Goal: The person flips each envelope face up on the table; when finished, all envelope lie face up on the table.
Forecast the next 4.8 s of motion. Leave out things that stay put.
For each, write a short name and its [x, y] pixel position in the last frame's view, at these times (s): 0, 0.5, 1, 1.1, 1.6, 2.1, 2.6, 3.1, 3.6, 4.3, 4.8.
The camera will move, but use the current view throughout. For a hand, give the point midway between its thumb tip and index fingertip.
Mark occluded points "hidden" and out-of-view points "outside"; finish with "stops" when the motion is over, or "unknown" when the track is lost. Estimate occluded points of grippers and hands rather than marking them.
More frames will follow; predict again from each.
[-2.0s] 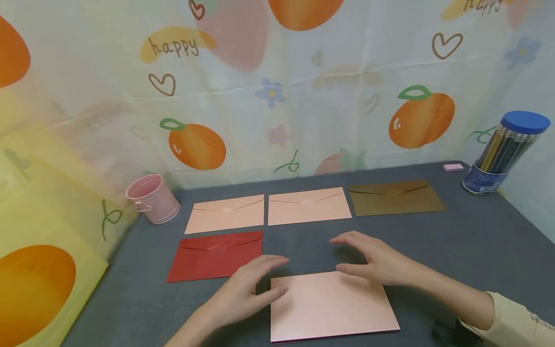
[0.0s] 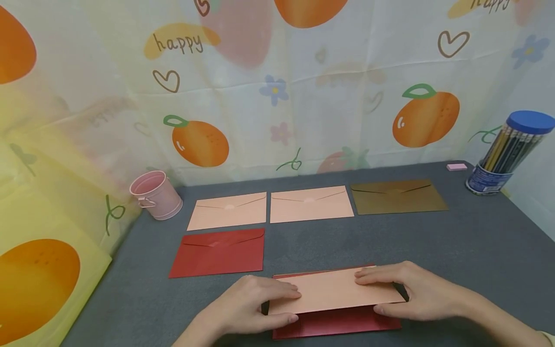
pale pink envelope: [335, 291] [335, 279] [328, 278] [327, 275] [321, 263] [317, 245] [312, 239] [313, 241] [311, 242] stops
left hand: [292, 307] [286, 286] [280, 269] [278, 265] [272, 243] [267, 228] [266, 225] [267, 230] [268, 233] [281, 244] [296, 302]
right hand: [360, 291] [359, 280] [360, 269] [359, 265] [349, 243] [342, 223] [336, 220] [338, 223] [337, 225] [339, 227] [339, 285]

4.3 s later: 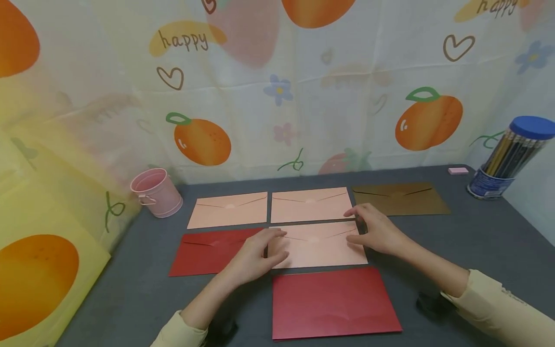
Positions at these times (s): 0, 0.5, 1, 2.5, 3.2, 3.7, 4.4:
plain red envelope: [334, 303] [334, 303] [333, 302] [334, 283] [340, 272] [372, 250] [421, 238]
left hand: [282, 244] [298, 303] [295, 312] [282, 284] [281, 276] [312, 244] [356, 225]
right hand: [341, 228] [341, 287] [356, 304] [367, 283] [376, 267] [405, 239] [457, 229]

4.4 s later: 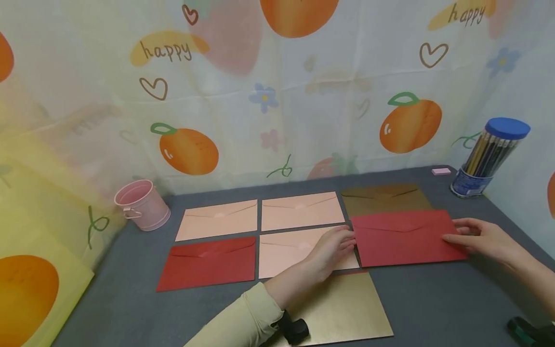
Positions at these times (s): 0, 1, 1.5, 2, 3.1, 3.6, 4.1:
shiny gold envelope: [332, 308] [332, 308] [332, 308] [332, 308] [329, 313] [322, 298] [309, 292]
left hand: [345, 229] [344, 224] [348, 246] [320, 291] [298, 322] [283, 303] [269, 290]
right hand: [442, 228] [446, 231] [407, 232] [348, 281] [347, 314] [352, 300] [348, 292]

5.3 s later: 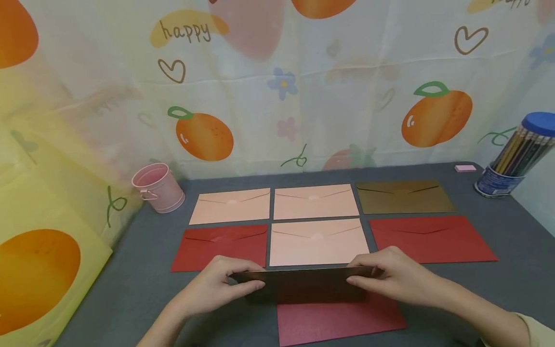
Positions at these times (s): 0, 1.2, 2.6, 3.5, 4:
shiny gold envelope: [305, 285] [201, 299] [202, 304] stops
left hand: [260, 281] [164, 272] [164, 279] [276, 268] [299, 311]
right hand: [344, 281] [239, 280] [244, 282] [324, 265] [354, 294]

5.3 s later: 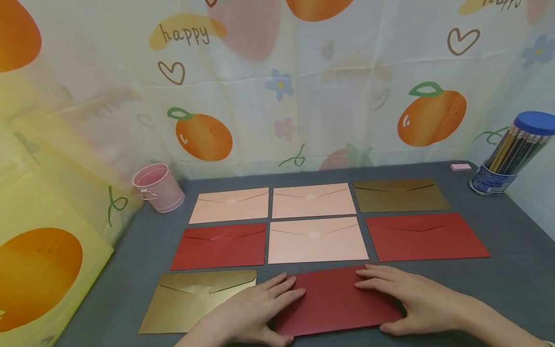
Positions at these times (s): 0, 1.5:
dark crimson envelope: [336, 301] [325, 294]
left hand: [294, 312] [271, 267]
right hand: [360, 304] [347, 272]

